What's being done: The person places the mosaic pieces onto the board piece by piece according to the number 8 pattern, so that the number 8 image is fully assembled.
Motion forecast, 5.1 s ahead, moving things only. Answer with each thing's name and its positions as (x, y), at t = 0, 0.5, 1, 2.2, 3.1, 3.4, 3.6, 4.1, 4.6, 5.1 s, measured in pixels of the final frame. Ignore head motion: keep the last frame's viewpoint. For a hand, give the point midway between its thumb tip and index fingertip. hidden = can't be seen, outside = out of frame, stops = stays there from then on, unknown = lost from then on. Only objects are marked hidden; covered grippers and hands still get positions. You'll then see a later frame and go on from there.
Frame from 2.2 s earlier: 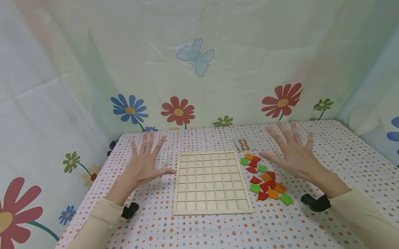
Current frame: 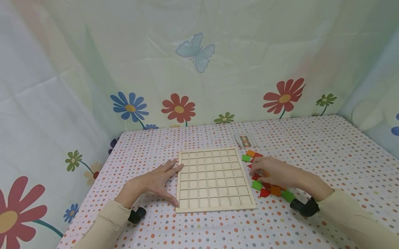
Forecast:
red quarter-circle mosaic tile: (256, 177) (256, 177) (256, 177) (256, 176) (229, 158) (213, 154) (207, 153) (200, 157) stops
right hand: (262, 182) (263, 180) (264, 180) (263, 179) (236, 160) (221, 153) (214, 152) (208, 154) (208, 156) (209, 157)

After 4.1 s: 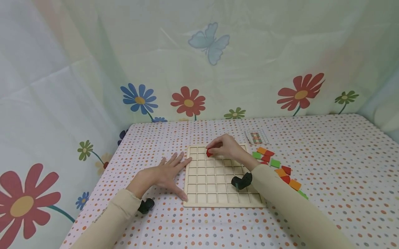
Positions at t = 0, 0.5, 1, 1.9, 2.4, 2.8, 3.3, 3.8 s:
right hand: (217, 150) (217, 152) (218, 153) (217, 154) (218, 156) (242, 160) (280, 171) (285, 174)

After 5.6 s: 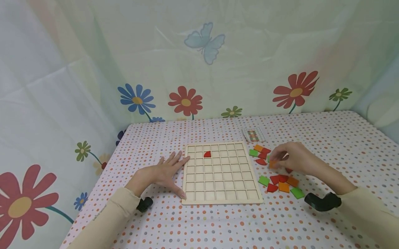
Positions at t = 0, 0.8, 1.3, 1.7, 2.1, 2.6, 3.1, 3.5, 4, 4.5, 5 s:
orange square mosaic tile: (273, 164) (219, 150) (216, 153) stops
right hand: (280, 165) (227, 149) (223, 151) (223, 151) (222, 152) (220, 152) (216, 153) (218, 154) (228, 154) (260, 175) (274, 191)

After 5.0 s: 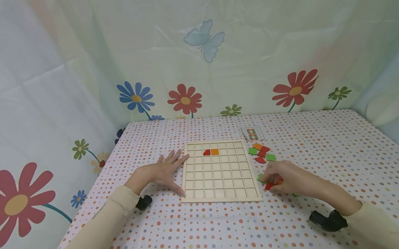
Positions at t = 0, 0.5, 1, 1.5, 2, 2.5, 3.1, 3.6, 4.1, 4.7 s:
red quarter-circle mosaic tile: (270, 186) (268, 187) (268, 186) (266, 179) (252, 164) (250, 167) (250, 169) (235, 150) (224, 149) (223, 151)
right hand: (274, 189) (276, 190) (274, 191) (270, 184) (255, 169) (253, 170) (254, 173) (241, 153) (231, 148) (230, 149)

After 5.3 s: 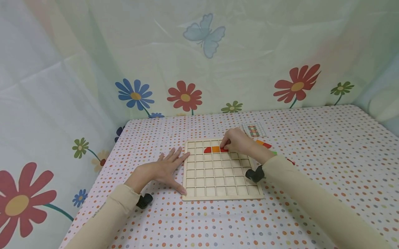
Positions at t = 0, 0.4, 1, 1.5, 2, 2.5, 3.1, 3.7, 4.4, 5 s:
green square mosaic tile: (262, 174) (262, 174) (262, 174) (262, 173) (262, 173) (261, 173) (262, 174) (260, 171) (225, 157) (207, 155)
right hand: (231, 147) (232, 149) (253, 164) (268, 176) (268, 175) (268, 176) (269, 177) (267, 173) (232, 157) (215, 153)

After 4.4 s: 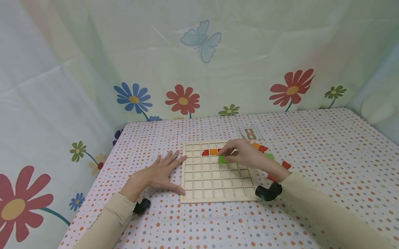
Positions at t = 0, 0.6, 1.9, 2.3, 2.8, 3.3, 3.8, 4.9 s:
green square mosaic tile: (223, 159) (205, 157) stops
right hand: (230, 159) (213, 156) (211, 158) (212, 158) (216, 160) (257, 166) (277, 158) (277, 157)

